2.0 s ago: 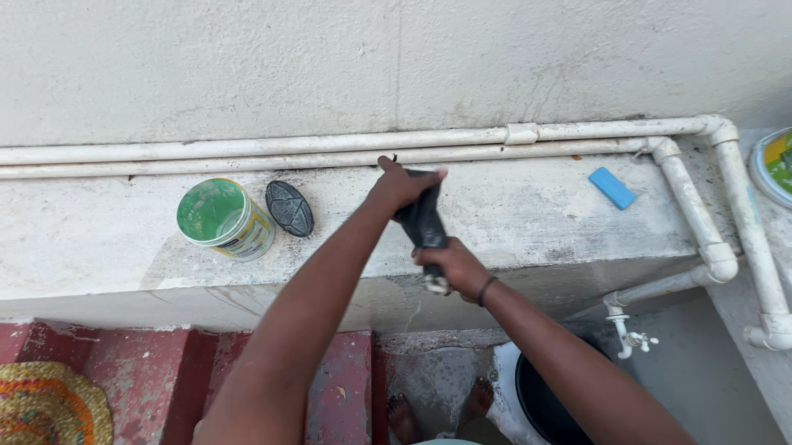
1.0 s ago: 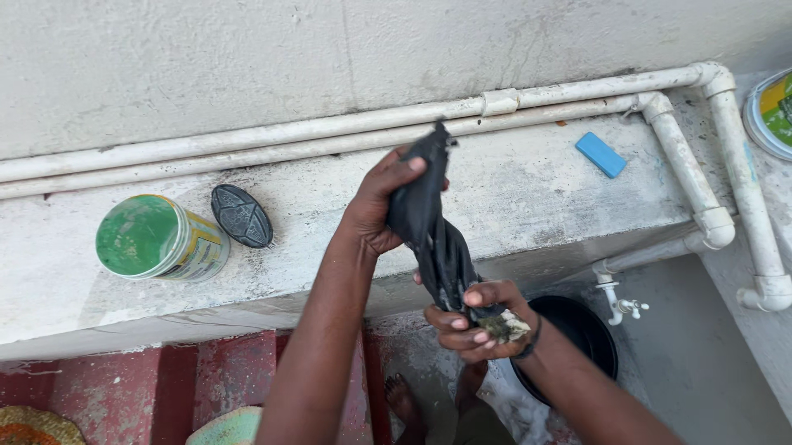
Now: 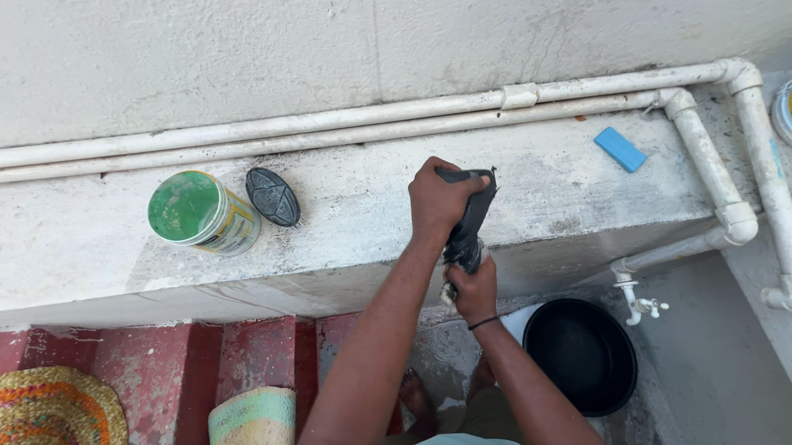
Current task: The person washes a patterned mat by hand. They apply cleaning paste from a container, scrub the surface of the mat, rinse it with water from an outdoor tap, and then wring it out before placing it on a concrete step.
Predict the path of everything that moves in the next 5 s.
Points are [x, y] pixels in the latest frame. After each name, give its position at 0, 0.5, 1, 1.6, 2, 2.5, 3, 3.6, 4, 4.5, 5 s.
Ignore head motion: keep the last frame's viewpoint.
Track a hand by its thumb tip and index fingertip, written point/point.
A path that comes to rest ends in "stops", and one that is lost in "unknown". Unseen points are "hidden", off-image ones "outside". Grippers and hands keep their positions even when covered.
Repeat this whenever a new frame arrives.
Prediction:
green animal-print oval mat with black backing: [468, 229] [461, 231] [456, 229] [434, 236] [432, 237] [461, 227] [486, 221] [562, 226] [509, 238] [498, 231] [504, 218]
left hand: [488, 183]/[458, 180] [475, 182]/[449, 181] [474, 185]/[442, 179] [442, 190]/[423, 170] [447, 191]/[430, 166] [452, 149]/[445, 164] [526, 216]/[463, 184] [560, 194]/[561, 159] [494, 222]/[514, 201] [485, 214]/[494, 193] [467, 212]/[486, 188]
right hand: [450, 268]/[451, 264] [451, 274]/[461, 234] [438, 274]/[458, 230] [407, 257]/[426, 244] [408, 256]/[422, 247] [478, 263]/[457, 279] [530, 263]/[485, 278] [616, 251]/[530, 265] [524, 265]/[507, 272] [499, 250]/[503, 256] [499, 237]/[504, 237]

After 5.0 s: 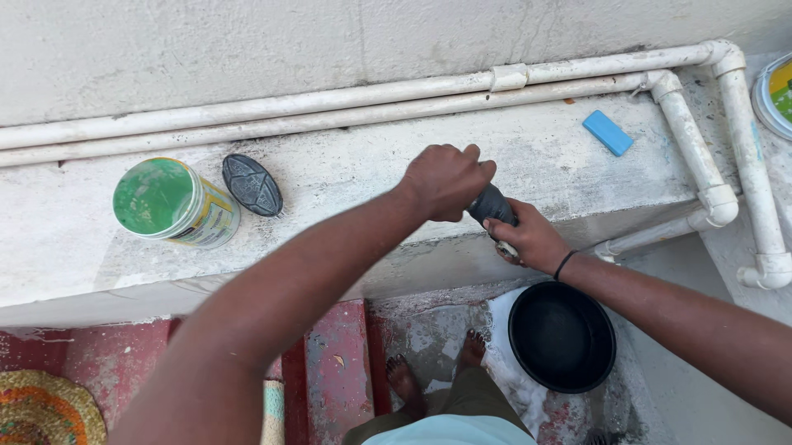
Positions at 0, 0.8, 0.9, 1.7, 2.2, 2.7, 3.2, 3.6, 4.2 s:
green animal-print oval mat with black backing: [490, 205] [493, 222] [496, 233] [498, 259] [517, 268] [490, 245] [459, 276] [389, 316] [402, 273]
left hand: [452, 199]/[471, 174] [442, 212]/[463, 191] [414, 230]/[435, 203] [455, 195]/[458, 206] [470, 218]/[466, 226] [474, 301]/[436, 264] [403, 271]/[413, 280] [388, 256]/[390, 260] [356, 252]/[323, 232]
right hand: [485, 224]/[489, 225] [503, 267]/[505, 241] [506, 275]/[516, 251] [556, 276]/[525, 274] [564, 306]/[558, 269] [697, 210]/[609, 204] [514, 228]/[511, 194] [455, 252]/[454, 235] [469, 233]/[466, 232]

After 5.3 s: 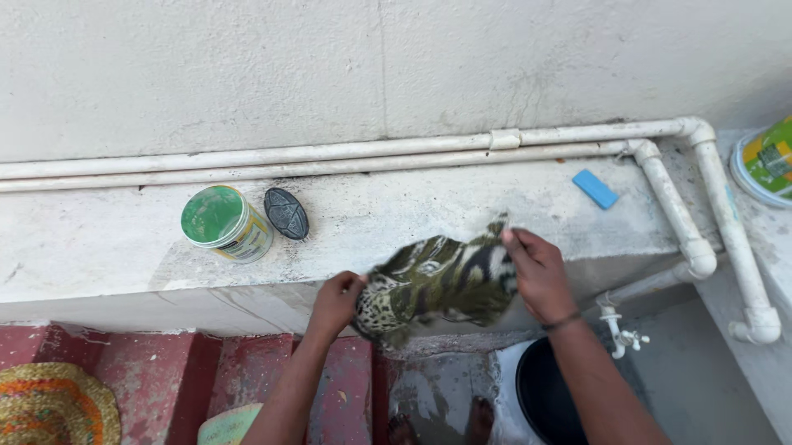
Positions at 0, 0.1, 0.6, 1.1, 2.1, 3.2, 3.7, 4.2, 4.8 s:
green animal-print oval mat with black backing: [436, 282] [448, 266] [469, 274] [511, 293] [502, 314] [511, 373] [507, 350] [480, 362] [512, 345]
left hand: [365, 275]/[365, 284] [351, 263]/[360, 268] [391, 280]/[385, 299] [489, 257]/[480, 223] [397, 328]/[399, 320] [400, 334]/[406, 325] [404, 335]/[408, 326] [405, 333]/[405, 323] [409, 324]/[411, 317]
right hand: [513, 242]/[505, 235] [528, 243]/[518, 243] [533, 229]/[531, 246] [540, 264]/[526, 266] [543, 313]/[531, 302] [567, 348]/[557, 346] [569, 346]/[563, 344] [569, 366]/[561, 358] [578, 348]/[562, 346]

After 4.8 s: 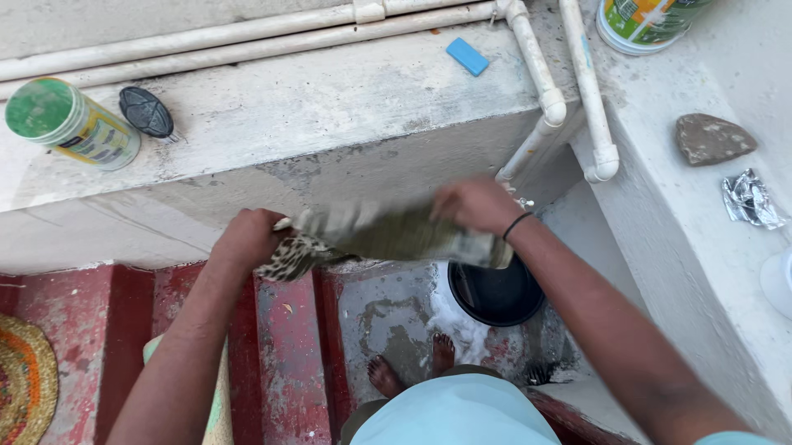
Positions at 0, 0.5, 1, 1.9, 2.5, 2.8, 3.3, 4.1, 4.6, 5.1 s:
green animal-print oval mat with black backing: [390, 235] [394, 240] [402, 256] [402, 250] [364, 245] [375, 238] [365, 225] [353, 216] [309, 146] [314, 38]
left hand: [291, 232]/[295, 226] [296, 235]/[299, 230] [295, 241]/[301, 234] [296, 245]/[289, 240] [311, 254]/[302, 253] [299, 253]/[299, 262] [287, 230]/[290, 237] [263, 209]/[257, 208] [193, 105]/[190, 103] [132, 6]/outside
right hand: [444, 226]/[432, 228] [447, 226]/[436, 220] [440, 232]/[438, 228] [456, 214]/[457, 205] [462, 191]/[462, 180] [453, 184]/[455, 174] [448, 182]/[449, 172] [456, 177]/[458, 168] [453, 138]/[455, 123] outside

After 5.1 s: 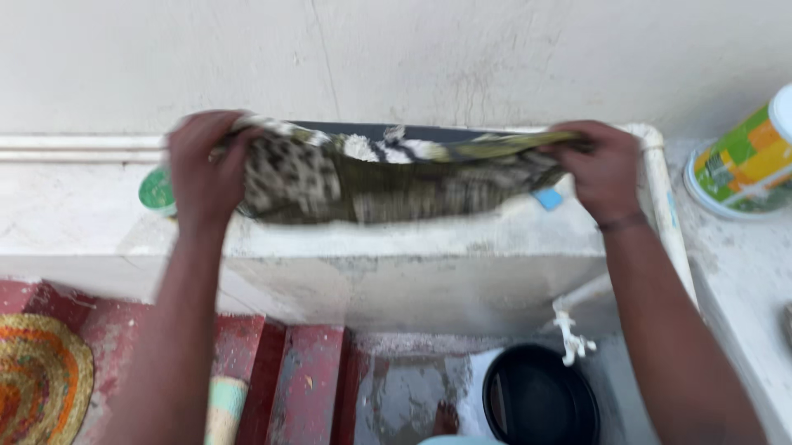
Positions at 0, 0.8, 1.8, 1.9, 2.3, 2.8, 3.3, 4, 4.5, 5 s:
green animal-print oval mat with black backing: [396, 176] [442, 235] [289, 341] [274, 347] [286, 342] [182, 415] [228, 357] [163, 404] [196, 406] [175, 403]
left hand: [257, 141]/[244, 131] [265, 249]/[286, 216] [253, 276]/[292, 254] [250, 287]/[287, 267] [244, 341]/[273, 323] [154, 417]/[168, 396] [151, 352]/[167, 338] [67, 434]/[81, 421] [65, 440]/[76, 432] [51, 441]/[63, 435]
right hand: [549, 155]/[554, 144] [502, 205]/[513, 186] [354, 257]/[364, 231] [356, 270]/[370, 264] [333, 283]/[348, 301] [413, 217]/[454, 196] [415, 213]/[429, 188] [258, 326]/[245, 294] [511, 245]/[558, 238] [285, 310]/[278, 307]

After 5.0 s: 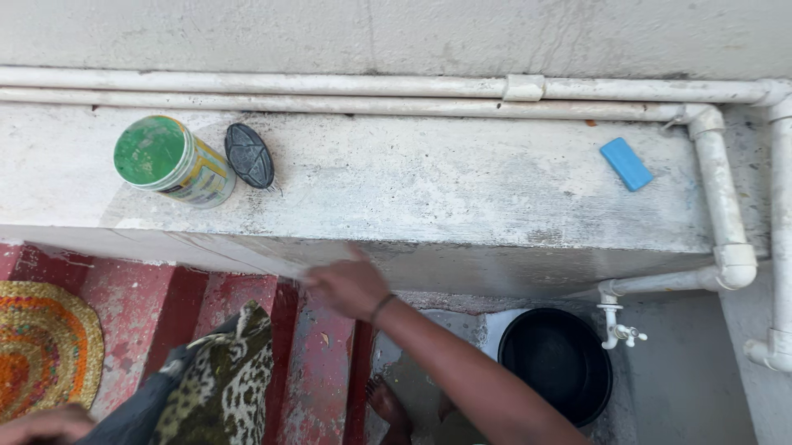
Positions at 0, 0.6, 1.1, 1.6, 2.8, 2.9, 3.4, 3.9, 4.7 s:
green animal-print oval mat with black backing: [204, 386] [348, 362] [410, 304] [478, 277] [457, 225] stops
left hand: [75, 441]/[88, 431] [257, 350]/[277, 333] [324, 291]/[329, 273] [347, 291]/[346, 272] [458, 227]/[440, 176] [458, 216]/[440, 169] [464, 200]/[459, 159] [444, 203]/[431, 161] [426, 190]/[402, 160]
right hand: [318, 292]/[308, 285] [421, 307]/[417, 271] [476, 275]/[481, 272] [544, 256]/[552, 251] [471, 233]/[471, 176] [473, 234]/[470, 179] [453, 226]/[467, 172] [465, 220]/[476, 169] [441, 191]/[468, 159]

